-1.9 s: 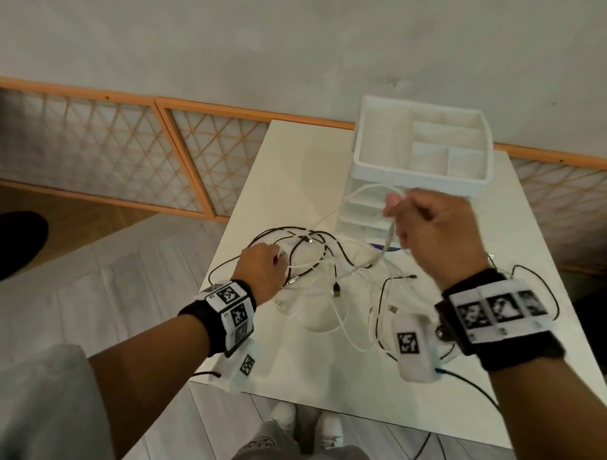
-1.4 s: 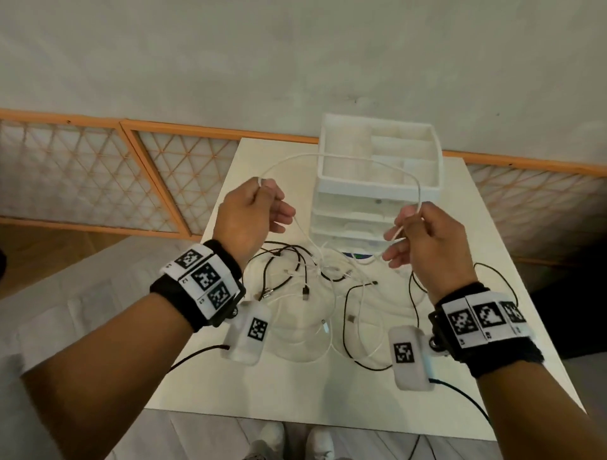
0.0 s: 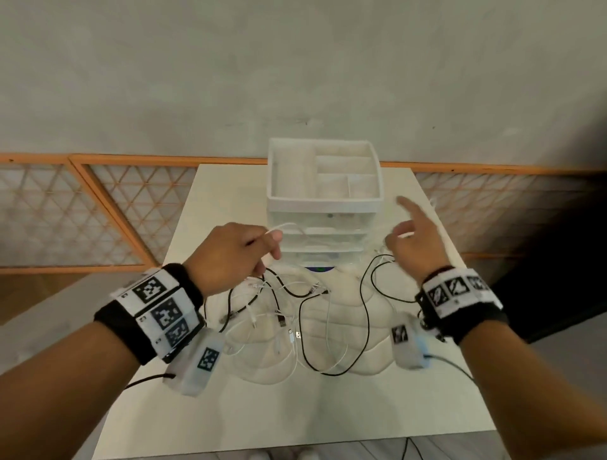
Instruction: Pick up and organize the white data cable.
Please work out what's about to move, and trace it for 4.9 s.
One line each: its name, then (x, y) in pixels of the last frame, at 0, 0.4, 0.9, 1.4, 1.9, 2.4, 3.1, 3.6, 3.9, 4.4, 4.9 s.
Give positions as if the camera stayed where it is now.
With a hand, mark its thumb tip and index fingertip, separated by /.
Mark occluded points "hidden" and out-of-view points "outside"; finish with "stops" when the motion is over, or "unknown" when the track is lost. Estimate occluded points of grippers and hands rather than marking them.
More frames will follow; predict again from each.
white data cable: (296, 228) (324, 268) (275, 287) (270, 277) (295, 241) (321, 241) (315, 219) (385, 207) (356, 189) (366, 215) (358, 236)
left hand: (282, 228)/(280, 258) (275, 285)/(260, 308) (229, 297)/(235, 315) (234, 288)/(238, 303) (228, 273)/(233, 287) (231, 257)/(235, 272) (236, 196)/(247, 212) (315, 268)/(313, 286) (285, 243)/(280, 258) (340, 195)/(344, 219) (288, 270)/(285, 290)
right hand: (387, 238)/(396, 194) (374, 246)/(379, 259) (342, 321)/(343, 297) (285, 346)/(286, 345) (361, 255)/(361, 244) (394, 204)/(388, 222) (388, 221)/(381, 241) (451, 132)/(435, 137) (421, 153)/(416, 154) (338, 239)/(334, 227) (412, 188)/(421, 192)

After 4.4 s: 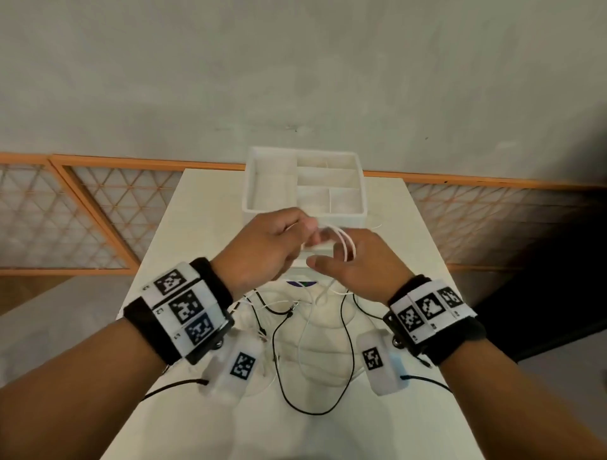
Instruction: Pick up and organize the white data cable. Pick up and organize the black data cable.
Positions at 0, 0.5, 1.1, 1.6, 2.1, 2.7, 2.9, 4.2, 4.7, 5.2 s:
white data cable: (340, 237) (336, 255) (300, 260) (293, 284) (273, 252) (301, 268) (287, 241) (320, 278) (308, 273) (318, 269)
thin black data cable: (327, 412) (327, 412) (327, 412) (327, 412) (334, 340) (313, 209) (291, 252) (329, 220) (325, 201) (318, 236)
left hand: (310, 216)/(314, 242) (259, 291)/(254, 313) (254, 287)/(263, 300) (259, 292)/(253, 314) (225, 276)/(229, 284) (240, 266)/(246, 282) (277, 248)/(277, 267) (256, 269)/(241, 292) (237, 268)/(228, 298) (303, 234)/(280, 261)
right hand: (311, 261)/(307, 248) (396, 204)/(406, 209) (393, 254)/(388, 214) (326, 299)/(338, 269) (267, 341)/(272, 352) (373, 246)/(405, 235) (304, 276)/(304, 241) (388, 180)/(394, 203) (391, 160)/(403, 181) (321, 262)/(314, 239)

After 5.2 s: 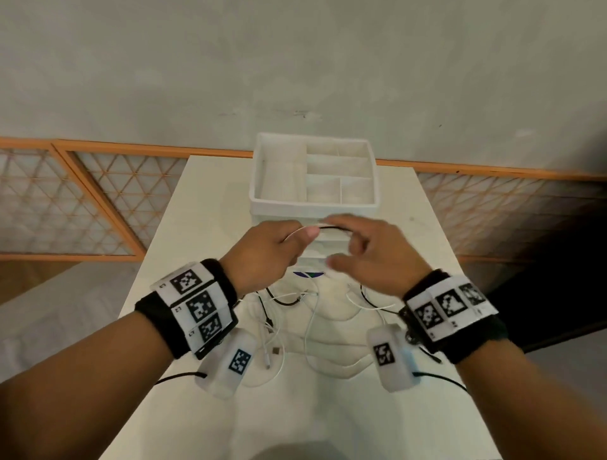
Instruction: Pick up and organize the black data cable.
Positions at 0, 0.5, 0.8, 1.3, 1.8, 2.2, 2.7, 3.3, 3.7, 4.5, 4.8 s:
white data cable: (327, 261) (338, 257) (337, 263) (339, 221) (342, 244) (304, 230) (301, 238) (327, 229) (321, 217) (335, 266) (316, 284)
thin black data cable: (330, 228) (348, 238) (366, 270) (353, 240) (371, 244) (332, 261) (326, 276) (350, 266) (349, 254) (349, 265) (335, 286)
thick black data cable: (379, 305) (379, 305) (423, 295) (366, 264) (361, 209) (337, 244) (334, 202) (371, 194) (341, 199) (354, 269) (326, 293)
left hand: (314, 226)/(290, 254) (286, 289)/(268, 308) (297, 273)/(284, 296) (288, 237)/(295, 257) (303, 253)/(310, 278) (256, 210)/(266, 238) (240, 212)/(239, 239) (278, 223)/(273, 244) (283, 209)/(267, 226) (267, 289)/(263, 307) (306, 288)/(300, 300)
right hand: (332, 255)/(325, 231) (391, 233)/(403, 198) (368, 317)/(374, 302) (365, 266)/(357, 262) (367, 207)/(360, 204) (395, 273)/(397, 281) (417, 200)/(406, 206) (451, 170)/(435, 170) (416, 228)/(417, 195) (403, 249)/(399, 216) (319, 307)/(313, 290)

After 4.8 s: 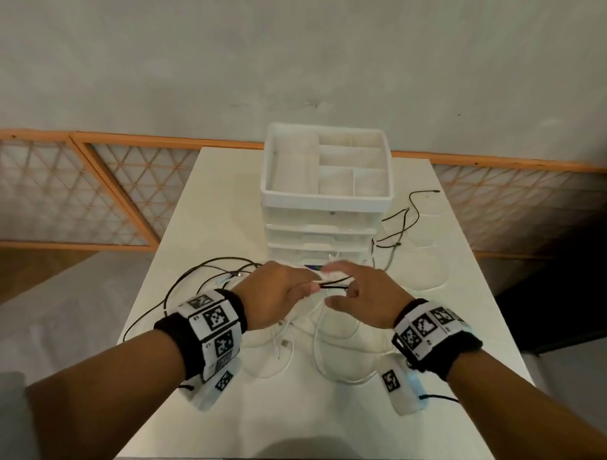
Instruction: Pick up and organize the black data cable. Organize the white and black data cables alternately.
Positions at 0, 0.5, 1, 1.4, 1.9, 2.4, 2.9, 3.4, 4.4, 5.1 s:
white data cable: (327, 277) (331, 263) (315, 219) (313, 220) (317, 206) (320, 209) (317, 215) (317, 225) (334, 227) (352, 248)
thin black data cable: (346, 280) (341, 268) (339, 228) (338, 232) (331, 224) (338, 228) (335, 232) (331, 244) (334, 238) (357, 246)
thick black data cable: (337, 286) (343, 271) (339, 225) (338, 231) (333, 188) (338, 226) (335, 231) (331, 243) (334, 238) (357, 248)
white data cable: hidden (345, 381) (333, 268) (400, 158) (424, 207) (414, 141) (423, 213) (416, 154) (333, 240) (357, 250)
left hand: (317, 281)/(311, 293) (274, 298)/(261, 321) (296, 235)/(295, 253) (292, 241)/(289, 268) (268, 194)/(262, 217) (276, 232)/(265, 256) (267, 232)/(250, 256) (260, 249)/(248, 274) (305, 246)/(308, 272) (290, 264)/(252, 278)
right hand: (329, 301)/(324, 283) (342, 309)/(353, 289) (330, 273)/(330, 277) (438, 136)/(426, 134) (432, 214)/(432, 234) (458, 117)/(449, 123) (464, 216)/(461, 235) (458, 115)/(466, 114) (362, 236)/(363, 248) (426, 243)/(427, 249)

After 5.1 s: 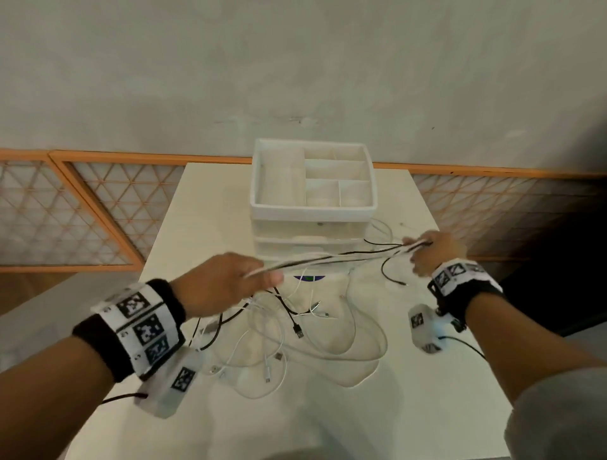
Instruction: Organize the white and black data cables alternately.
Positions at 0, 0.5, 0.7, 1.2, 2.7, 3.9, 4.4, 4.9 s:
white data cable: (341, 256) (333, 266) (324, 281) (307, 290) (305, 245) (325, 227) (293, 265) (290, 267)
thin black data cable: (346, 254) (338, 263) (332, 279) (316, 285) (314, 257) (334, 238) (316, 277) (313, 284)
thick black data cable: (346, 256) (342, 273) (332, 286) (316, 286) (314, 259) (341, 247) (321, 280) (318, 287)
white data cable: (346, 258) (342, 268) (333, 275) (312, 291) (309, 252) (325, 233) (298, 269) (294, 271)
white data cable: (360, 359) (360, 359) (360, 359) (360, 359) (360, 178) (329, 240) (311, 281) (315, 277)
left hand: (283, 274)/(247, 289) (282, 276)/(248, 292) (312, 277)/(275, 295) (255, 321)/(256, 334) (254, 241)/(244, 264) (311, 232)/(302, 256) (262, 275)/(260, 298) (244, 280)/(240, 302)
right hand: (410, 248)/(412, 254) (397, 262)/(397, 217) (315, 304)/(311, 277) (328, 313)/(333, 283) (435, 189)/(428, 185) (336, 235)/(330, 234) (358, 279)/(362, 280) (378, 258)/(382, 248)

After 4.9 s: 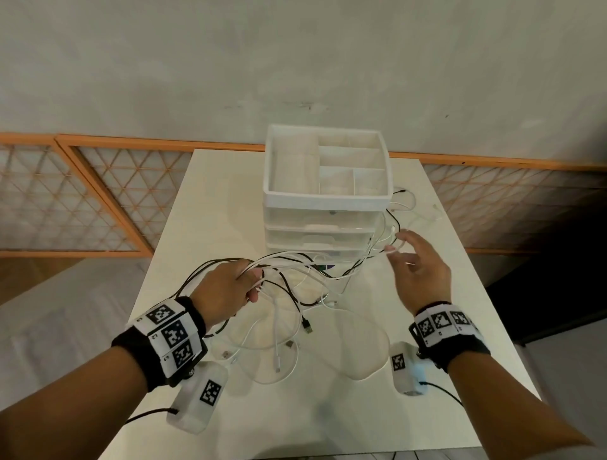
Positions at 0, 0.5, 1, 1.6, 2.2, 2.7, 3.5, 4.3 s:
white data cable: (303, 256) (308, 249) (309, 257) (295, 272) (291, 268) (318, 272) (317, 300) (299, 300)
thin black data cable: (327, 273) (327, 254) (319, 254) (316, 263) (305, 261) (318, 262) (327, 290) (307, 303)
thick black data cable: (332, 276) (330, 257) (322, 256) (319, 265) (308, 261) (321, 265) (329, 297) (307, 306)
white data cable: (308, 260) (313, 252) (312, 259) (297, 274) (294, 271) (318, 274) (322, 303) (301, 303)
white data cable: (332, 266) (313, 267) (309, 266) (288, 284) (292, 288) (316, 279) (325, 307) (300, 307)
left hand: (258, 268)/(254, 290) (287, 258)/(285, 279) (298, 262)/(294, 286) (284, 259)/(281, 289) (271, 260)/(274, 284) (309, 270)/(308, 291) (280, 288)/(254, 314) (298, 278)/(284, 287)
right hand: (392, 248)/(396, 238) (326, 280)/(333, 236) (326, 276)/(309, 241) (340, 292)/(295, 251) (344, 288)/(294, 255) (342, 282)/(305, 232) (344, 299)/(348, 247) (294, 317)/(295, 308)

